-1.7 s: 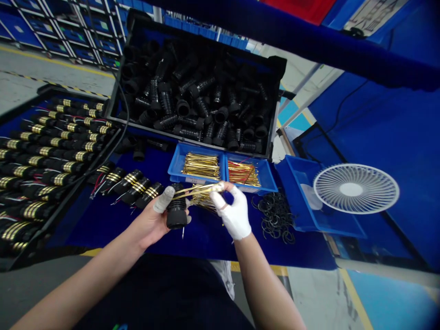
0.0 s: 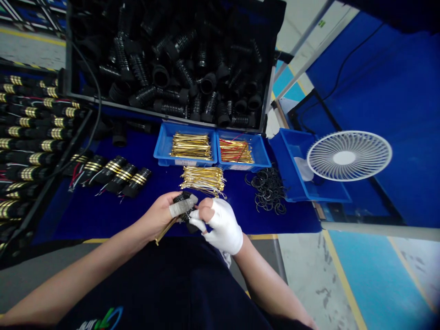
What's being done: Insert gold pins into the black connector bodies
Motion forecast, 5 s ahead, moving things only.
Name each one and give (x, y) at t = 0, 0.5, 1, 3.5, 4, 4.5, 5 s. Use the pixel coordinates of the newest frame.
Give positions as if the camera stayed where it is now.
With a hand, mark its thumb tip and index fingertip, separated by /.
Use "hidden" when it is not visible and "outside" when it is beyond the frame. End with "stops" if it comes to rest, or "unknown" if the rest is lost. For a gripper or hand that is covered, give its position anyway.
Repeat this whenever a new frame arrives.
black connector body: (188, 212) (184, 204) (186, 200) hidden hidden hidden (184, 203)
gold pin with white wire: (166, 230) (170, 226) (164, 208) hidden hidden hidden (170, 228)
plain gold pin: (164, 232) (170, 228) (162, 209) hidden hidden hidden (169, 230)
gold pin with red wire: hidden hidden (242, 148) hidden hidden (185, 227) (177, 219)
left hand: (195, 202)/(195, 201) (193, 200)/(192, 198) (182, 189)/(184, 190) unknown
right hand: (191, 219)/(196, 221) (233, 193)/(216, 209) (245, 151)/(242, 148) unknown

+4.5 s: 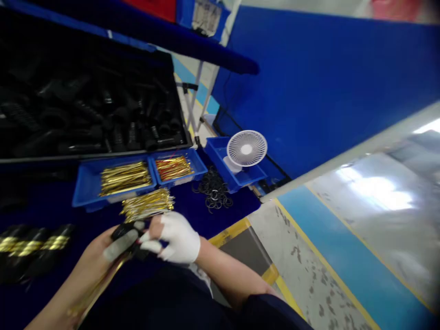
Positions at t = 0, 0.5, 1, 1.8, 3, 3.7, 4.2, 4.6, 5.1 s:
black connector body: hidden (121, 244) (125, 243) (129, 242) (111, 210) (122, 233) (109, 234) (106, 236) (89, 208)
plain gold pin: hidden (104, 287) (104, 287) (112, 288) (138, 189) (140, 203) (132, 205) (129, 209) (124, 180)
gold pin with red wire: (113, 272) (112, 267) (112, 271) (116, 280) (143, 192) (144, 205) (135, 209) (135, 211) (129, 187)
right hand: (141, 253)/(150, 248) (138, 240)/(135, 237) (143, 241)/(142, 243) (177, 204)/(162, 226) unknown

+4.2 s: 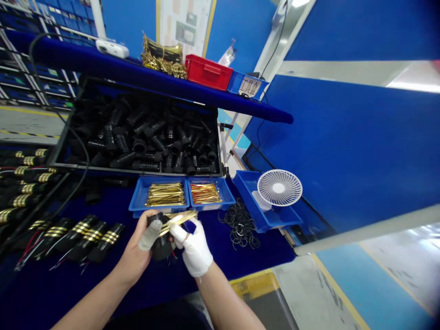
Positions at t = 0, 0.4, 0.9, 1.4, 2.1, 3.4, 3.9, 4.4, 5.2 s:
black connector body: (160, 238) (159, 239) (155, 212) (154, 204) (146, 207) (198, 234) (207, 231) (209, 250) (197, 234)
plain gold pin: (179, 218) (176, 221) (180, 196) hidden hidden hidden hidden hidden hidden
gold pin with red wire: (180, 222) (180, 224) (182, 203) hidden hidden hidden hidden hidden hidden
black ring clip: hidden hidden hidden hidden hidden (251, 222) (219, 237) (215, 245) hidden
left hand: (161, 223)/(163, 217) (160, 225)/(161, 220) (158, 203)/(156, 191) (154, 192)/(156, 189) (147, 189)/(151, 191) (206, 226)/(206, 219) (218, 238)/(213, 216) (214, 237)/(213, 225) (200, 226)/(207, 227)
right hand: (171, 224)/(173, 223) (178, 218)/(175, 226) (171, 214)/(154, 235) (165, 209)/(154, 216) (162, 230)/(155, 208) (251, 222)/(251, 219) (222, 240)/(224, 237) (205, 255)/(204, 235) (221, 228)/(218, 220)

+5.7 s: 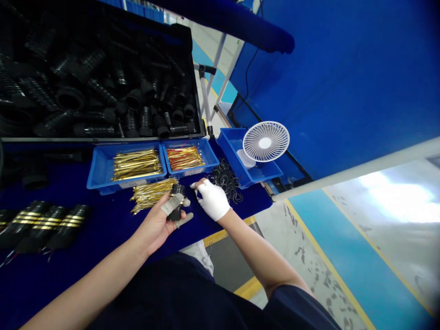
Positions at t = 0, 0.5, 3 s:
black ring clip: (195, 188) (188, 198) (181, 192)
left hand: (181, 198)/(182, 194) (185, 201)/(177, 180) (187, 203)/(178, 173)
right hand: (200, 193)/(193, 187) (197, 205)/(189, 197) (173, 202)/(176, 179)

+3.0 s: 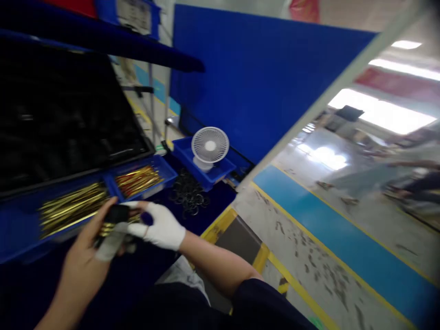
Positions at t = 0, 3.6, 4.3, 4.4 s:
black connector body: (117, 227) hidden hidden (107, 238)

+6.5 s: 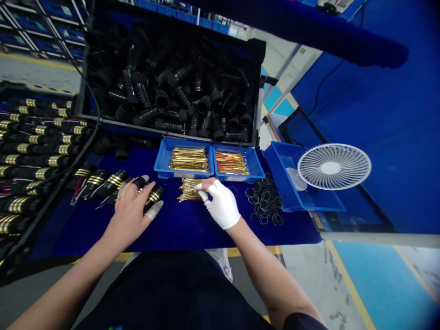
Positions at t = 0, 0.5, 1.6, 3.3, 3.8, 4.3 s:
black connector body: (122, 149) hidden (186, 205) hidden hidden (213, 234)
gold pin with white wire: hidden (192, 195) (204, 197) (208, 209) (208, 226) (209, 245)
left hand: (157, 202)/(156, 183) (132, 157)/(128, 147) (185, 185)/(203, 197) unknown
right hand: (203, 190)/(197, 188) (197, 200)/(193, 197) (212, 201)/(210, 199) (210, 216)/(213, 215) unknown

